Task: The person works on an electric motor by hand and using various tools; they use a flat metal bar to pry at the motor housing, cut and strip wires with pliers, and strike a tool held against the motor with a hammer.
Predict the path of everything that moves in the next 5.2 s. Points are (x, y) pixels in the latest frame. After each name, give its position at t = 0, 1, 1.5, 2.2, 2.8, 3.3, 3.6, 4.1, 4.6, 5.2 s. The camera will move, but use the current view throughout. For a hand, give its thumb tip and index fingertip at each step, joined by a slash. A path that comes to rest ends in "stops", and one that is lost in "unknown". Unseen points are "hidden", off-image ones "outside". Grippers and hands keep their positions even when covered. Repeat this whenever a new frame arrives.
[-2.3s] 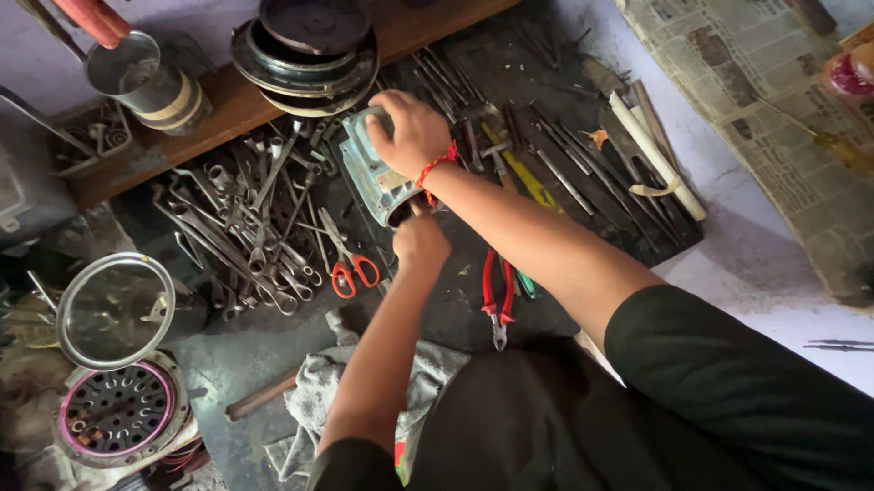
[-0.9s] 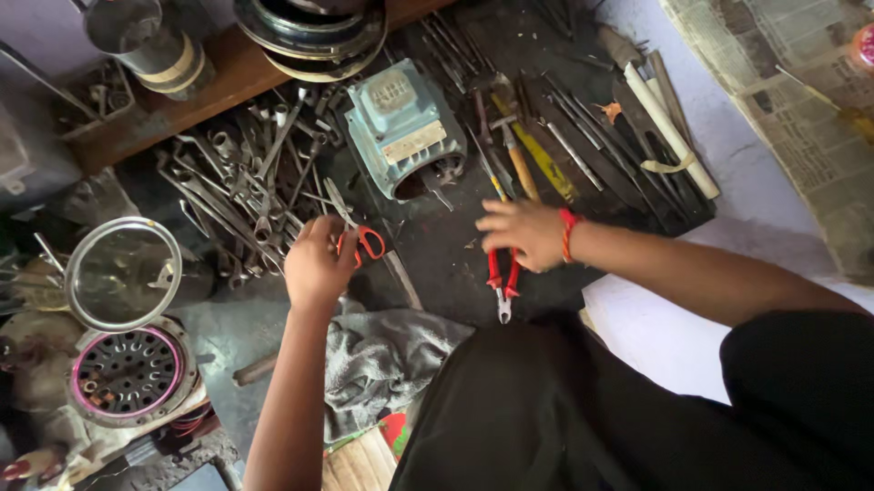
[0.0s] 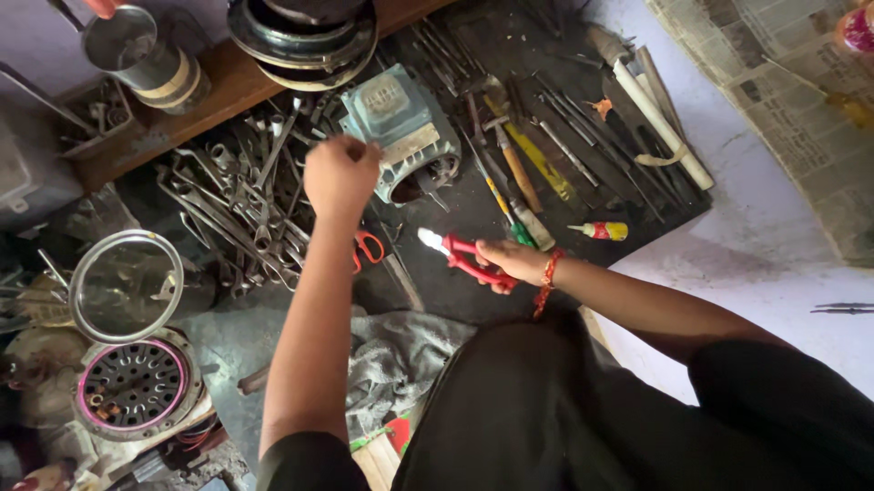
red-handled cutting pliers: (467, 256) (420, 206) (420, 206) (414, 214) (470, 245) (478, 250) stops
hammer with wooden handle: (511, 157) (511, 157) (511, 157) (511, 157) (511, 157) (509, 150) (515, 148) (490, 144) (469, 151) (479, 160)
left hand: (377, 147)/(364, 152) (401, 106)/(366, 62) (407, 106)/(369, 61) (404, 107)/(367, 60) (385, 158)/(367, 61) (380, 162)/(371, 62) (380, 162)/(366, 60) stops
right hand: (483, 240)/(489, 268) (422, 230)/(395, 211) (424, 230)/(399, 208) (438, 232)/(400, 220) (493, 249)/(470, 239) (514, 183)/(526, 159) (527, 173)/(529, 162) (487, 194)/(490, 184) (479, 168)/(474, 180) (494, 183)/(483, 191)

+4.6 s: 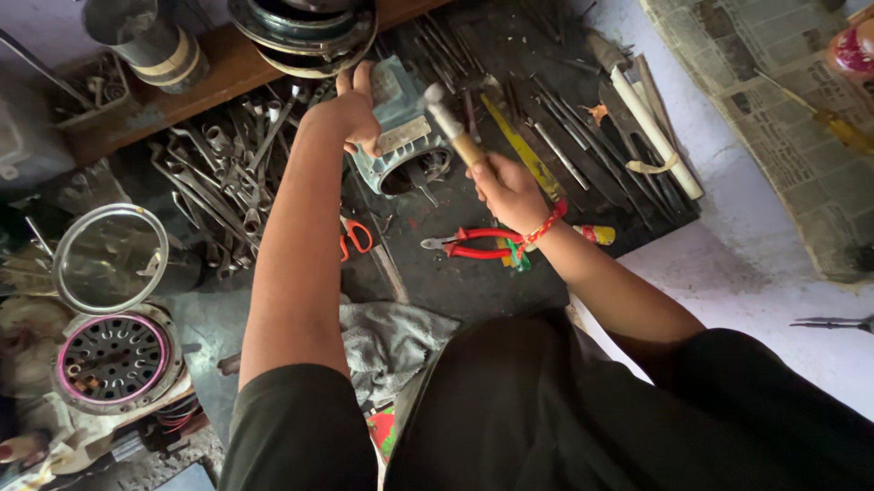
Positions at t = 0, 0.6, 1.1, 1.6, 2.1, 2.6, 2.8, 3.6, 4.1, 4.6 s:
hammer with wooden handle: (466, 146) (474, 155) (458, 159) (494, 135) (506, 123) (483, 135) (468, 154) (434, 175) (439, 159) (426, 172)
left hand: (377, 155)/(361, 55) (377, 156)/(366, 55) (382, 158)/(368, 57) (379, 155)/(366, 55) (384, 158)/(373, 59) (381, 155)/(376, 60) (374, 148)/(374, 62) (362, 127)/(382, 59) (366, 127)/(381, 56) (369, 131)/(383, 59)
right hand: (476, 166)/(470, 178) (489, 181)/(479, 189) (474, 181)/(474, 192) (513, 157)/(498, 176) (527, 153)/(508, 175) (502, 171)/(486, 183) (481, 181)/(461, 185) (463, 198)/(449, 208) (463, 186)/(450, 198) (452, 195)/(447, 205)

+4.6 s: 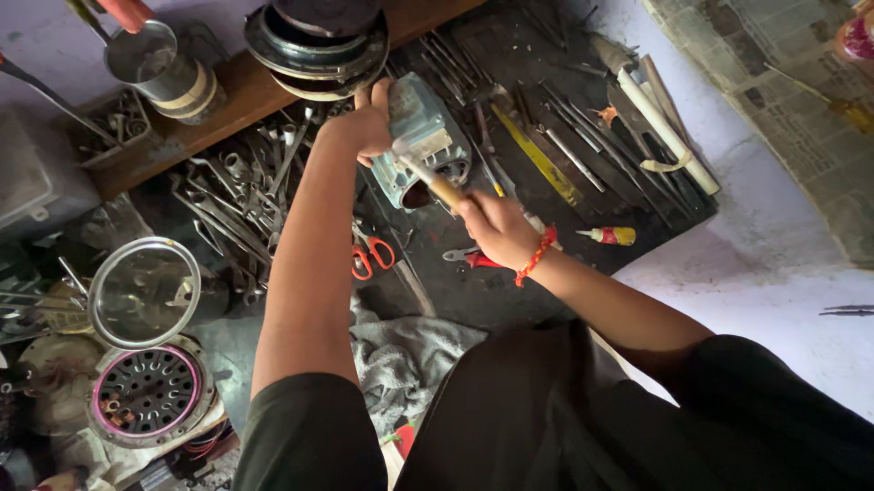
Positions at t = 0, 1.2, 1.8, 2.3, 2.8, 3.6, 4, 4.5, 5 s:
hammer with wooden handle: (440, 185) (442, 188) (469, 169) (468, 179) (476, 168) (466, 180) (533, 168) (480, 199) (478, 193)
left hand: (379, 146)/(389, 76) (368, 153)/(384, 75) (372, 145)/(384, 76) (372, 150)/(384, 77) (374, 149)/(387, 74) (379, 168)/(378, 75) (407, 165)/(381, 72) stops
right hand: (465, 205)/(460, 215) (464, 200)/(466, 225) (494, 186)/(479, 211) (489, 196)/(482, 219) (501, 187)/(488, 212) (477, 191)/(479, 209) (561, 205)/(522, 205) (504, 226)/(491, 229) (500, 218)/(497, 218)

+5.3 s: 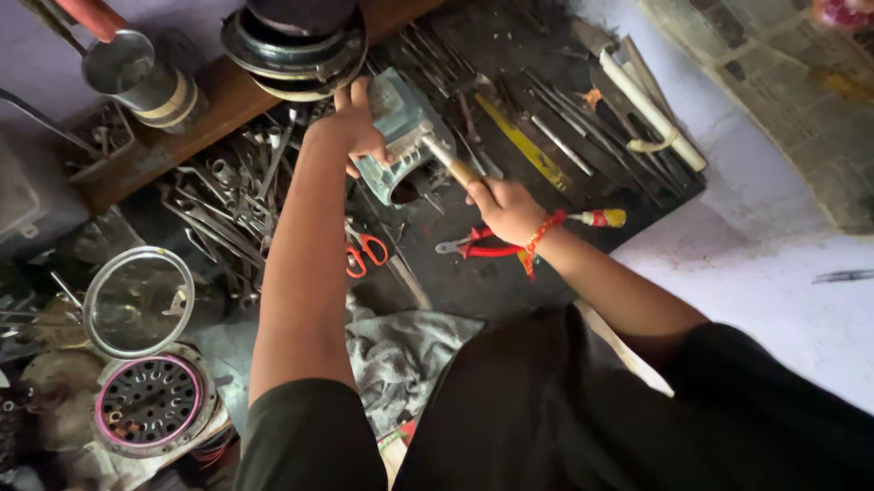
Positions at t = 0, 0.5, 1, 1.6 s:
hammer with wooden handle: (459, 169) (448, 161) (488, 167) (531, 160)
left hand: (389, 164)/(365, 74) (391, 165)/(365, 75) (408, 166)/(371, 76) (399, 166)/(377, 74)
right hand: (471, 184)/(472, 197) (464, 177)/(464, 190) (500, 186)/(489, 194) (485, 241)/(476, 229)

